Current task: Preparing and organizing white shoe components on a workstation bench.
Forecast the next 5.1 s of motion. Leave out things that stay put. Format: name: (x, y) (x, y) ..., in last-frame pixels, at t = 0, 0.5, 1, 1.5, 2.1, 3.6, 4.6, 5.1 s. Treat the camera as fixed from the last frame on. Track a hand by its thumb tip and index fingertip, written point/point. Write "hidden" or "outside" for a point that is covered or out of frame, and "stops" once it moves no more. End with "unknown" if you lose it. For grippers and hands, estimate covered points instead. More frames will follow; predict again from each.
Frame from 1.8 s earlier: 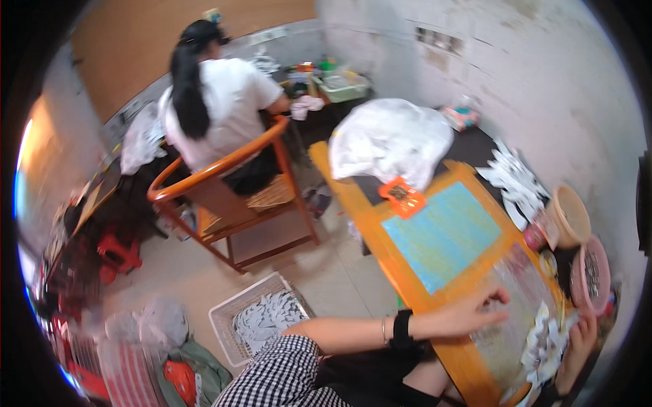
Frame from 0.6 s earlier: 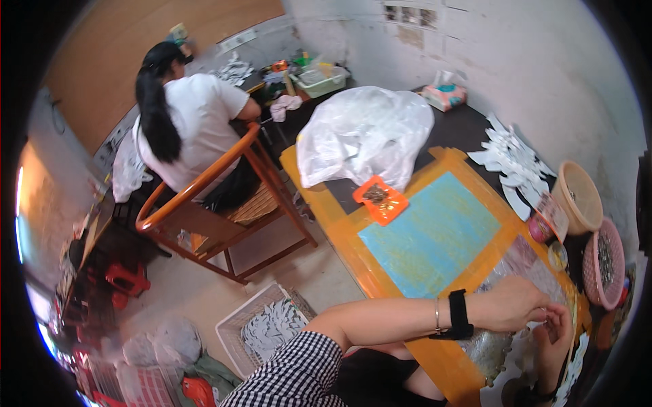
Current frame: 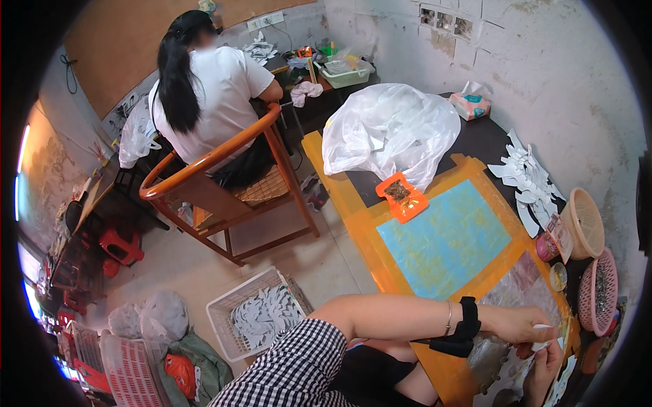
white notched shoe piece with metal rings: (544, 338) (543, 340) (552, 333) (536, 328) (533, 321) (578, 370) (556, 404) (556, 404)
left hand: (552, 334)/(539, 354) (547, 345)/(540, 347) (550, 320)/(549, 312) (543, 306)/(535, 311) (533, 320)/(537, 291) (548, 290)/(548, 298) (543, 283)/(544, 290) (545, 273)/(545, 279)
right hand: (539, 347)/(533, 350) (536, 369)/(540, 357) (537, 346)/(550, 328) (533, 341)/(535, 332) (527, 339)/(529, 336) (576, 390)/(582, 372) outside/(545, 399) (511, 385)/(513, 366)

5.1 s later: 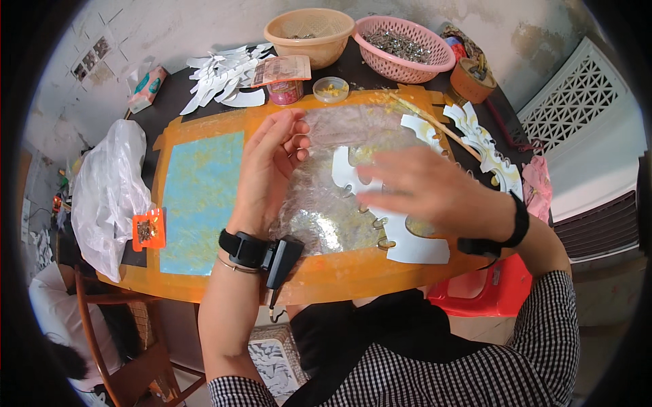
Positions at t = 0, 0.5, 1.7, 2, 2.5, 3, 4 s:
white notched shoe piece with metal rings: (428, 137) (428, 137) (347, 151) (350, 168) (348, 170) (354, 170) (328, 171)
white notched shoe piece with metal rings: (387, 216) (376, 202) (398, 231) stops
left hand: (280, 116)/(297, 115) (285, 118)/(302, 116) (352, 154)/(328, 122) (344, 158)/(319, 119) (345, 161)/(319, 115) (346, 156)/(328, 146) (304, 132)/(317, 141)
right hand: (403, 208)/(374, 200) (400, 271)/(387, 248) (360, 166)/(348, 112) (354, 150)/(346, 127) (350, 157)/(352, 145) (353, 149)/(363, 130) (337, 180)/(346, 184)

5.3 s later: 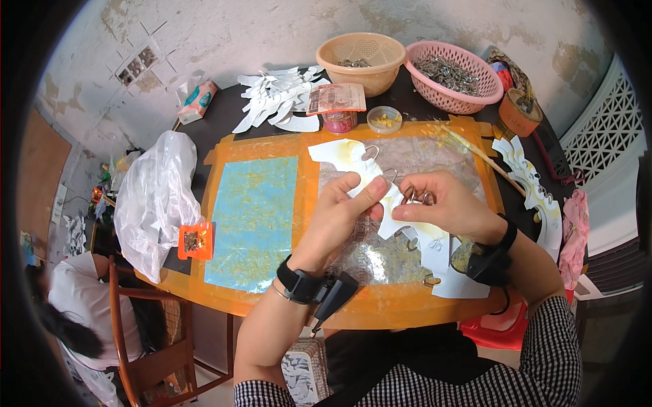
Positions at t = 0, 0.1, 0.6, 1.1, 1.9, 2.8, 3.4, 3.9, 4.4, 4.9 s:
white notched shoe piece with metal rings: (389, 198) (391, 198) (383, 194) (349, 198) (344, 186) (405, 210) (539, 203) stops
white notched shoe piece with metal rings: (444, 270) (444, 270) (444, 270) (444, 270) (473, 199) (416, 217) (538, 203) (529, 191) hidden hidden
left hand: (382, 182)/(381, 188) (383, 180)/(385, 190) (361, 161)/(375, 180) (316, 148)/(365, 150) (298, 141)/(350, 146) (338, 152)/(383, 141) (290, 163)/(342, 143) (316, 271)/(297, 247) (330, 266)/(303, 249) (341, 278)/(319, 259)
right hand: (396, 208)/(398, 209) (395, 214)/(399, 210) (401, 196)/(399, 199) (413, 212)/(421, 207) (455, 168)/(442, 148) (417, 219)/(397, 147) (551, 210)/(551, 184) (537, 202)/(541, 170) (420, 140)/(403, 102) (304, 105)/(317, 85)

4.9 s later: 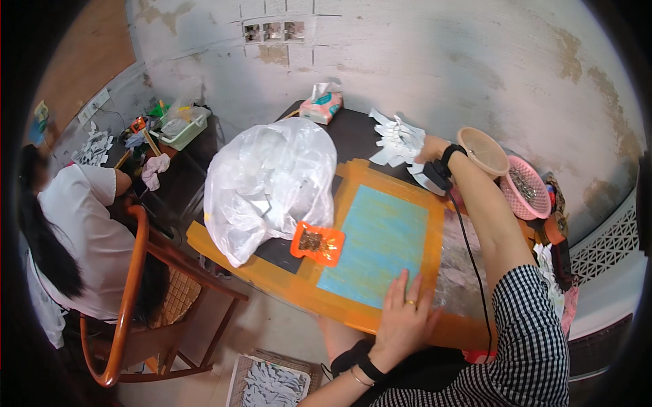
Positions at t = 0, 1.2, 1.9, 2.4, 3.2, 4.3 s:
pair of white slotted shoe pieces: (420, 163) (432, 240) (439, 236) stops
white slotted shoe piece: hidden hidden hidden hidden (468, 138) (432, 194)
left hand: (437, 308)/(428, 291) (421, 297)/(432, 265) (384, 235)/(358, 214) (408, 188)/(419, 156) (385, 137)/(398, 127) (405, 173)/(382, 166)
right hand: (414, 164)/(425, 152) (445, 261)/(436, 253) (497, 320)/(485, 321) (461, 319)/(454, 321) (468, 319)/(461, 322) (470, 318)/(463, 319)

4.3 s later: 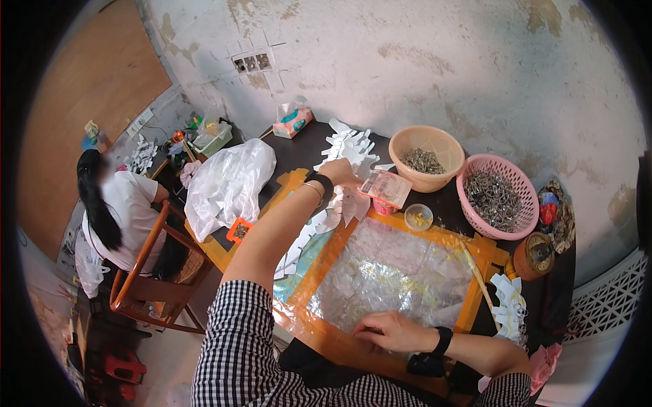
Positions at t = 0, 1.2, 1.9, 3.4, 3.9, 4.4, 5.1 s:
white slotted shoe piece: (346, 201) (274, 235) (274, 235) hidden hidden hidden hidden
white slotted shoe piece: hidden (344, 151) (351, 156) (263, 235) (263, 235) (263, 235) hidden
white slotted shoe piece: hidden hidden hidden (337, 150) (333, 145) (276, 119) (274, 233)
left hand: (360, 179)/(339, 172) (288, 185)/(282, 173) (344, 155)/(339, 152) (335, 145)/(334, 135) (330, 136)/(330, 126) (260, 118)/(262, 108) (280, 281)/(281, 271)

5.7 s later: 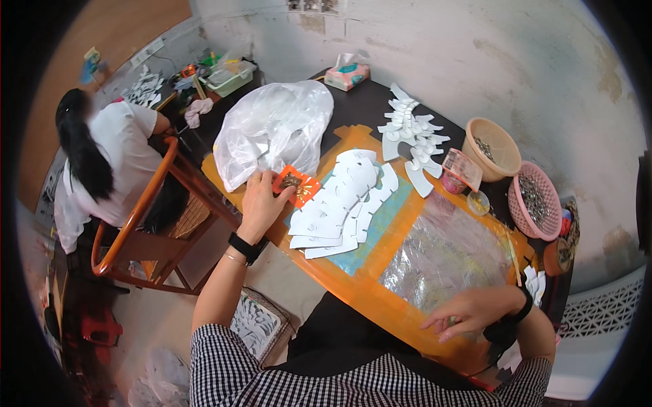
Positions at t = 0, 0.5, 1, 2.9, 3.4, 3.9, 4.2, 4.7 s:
orange snack packet: (296, 186) (326, 200) (459, 249) (445, 235) (448, 252) (453, 243) (450, 238) (451, 237)
left hand: (291, 190)/(276, 180) (309, 180)/(311, 181) (458, 220)/(452, 228) (457, 221)/(449, 225) (459, 241)/(446, 237) (458, 228)/(445, 232) (457, 216)/(445, 225) (461, 221)/(449, 225)
right hand: (443, 341)/(428, 328) (469, 281)/(461, 275) (456, 243)/(451, 244) (449, 242)/(444, 250) (449, 251)/(451, 251) (449, 242)/(457, 246) (448, 236)/(457, 240) (442, 245)/(448, 242)

